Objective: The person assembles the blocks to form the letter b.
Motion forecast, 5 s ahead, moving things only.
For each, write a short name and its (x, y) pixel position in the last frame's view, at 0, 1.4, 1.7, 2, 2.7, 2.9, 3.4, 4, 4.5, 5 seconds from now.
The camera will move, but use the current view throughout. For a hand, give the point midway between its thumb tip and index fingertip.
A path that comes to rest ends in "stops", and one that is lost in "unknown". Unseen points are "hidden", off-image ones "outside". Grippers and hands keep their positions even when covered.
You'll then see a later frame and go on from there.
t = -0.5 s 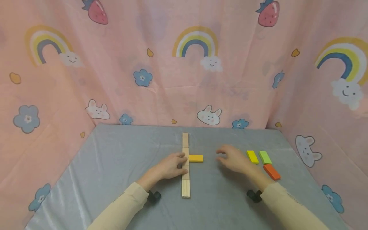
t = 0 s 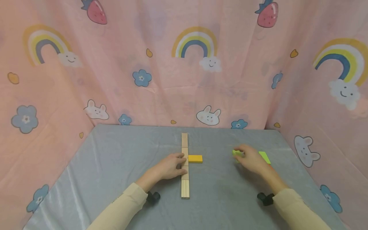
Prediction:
light green block: (237, 154) (233, 156) (227, 156) (220, 158) (209, 162) stops
right hand: (237, 152) (235, 155) (230, 155) (222, 157) (211, 162) (212, 162) (213, 162) (224, 165) (245, 168) (266, 170)

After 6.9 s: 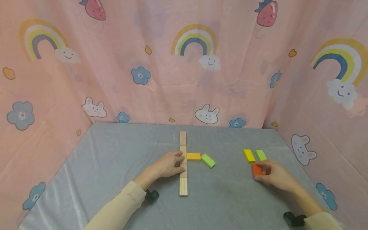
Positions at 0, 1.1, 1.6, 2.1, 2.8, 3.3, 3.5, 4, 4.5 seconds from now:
red block: (258, 171) (223, 172) (219, 173) stops
right hand: (258, 170) (225, 171) (220, 173) (223, 171) (247, 161) (258, 154) (259, 153) (261, 156) (262, 158)

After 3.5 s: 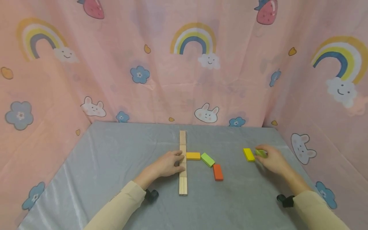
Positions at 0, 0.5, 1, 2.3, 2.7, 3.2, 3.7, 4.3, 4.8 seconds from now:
light green block: (261, 153) (261, 155) (261, 157) (257, 166) (251, 167) (238, 169) (227, 170) (218, 177) (214, 184)
right hand: (259, 152) (261, 155) (262, 157) (260, 165) (253, 166) (240, 168) (230, 169) (219, 176) (216, 183)

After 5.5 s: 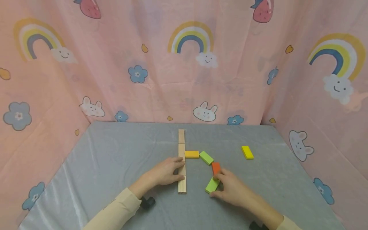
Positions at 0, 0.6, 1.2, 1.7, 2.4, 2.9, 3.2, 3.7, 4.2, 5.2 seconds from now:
yellow block: (247, 152) (247, 152) (247, 152) (247, 152) (247, 152) (246, 151) (247, 151) (247, 152) (241, 153) (224, 157)
right hand: (216, 188) (216, 187) (217, 186) (225, 176) (243, 153) (250, 150) (252, 151) (252, 153) (247, 153) (230, 157)

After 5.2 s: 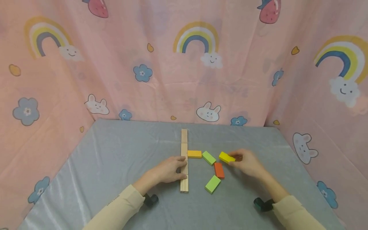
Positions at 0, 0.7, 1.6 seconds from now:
yellow block: (227, 158) (210, 169) (197, 185)
right hand: (233, 158) (216, 169) (202, 185)

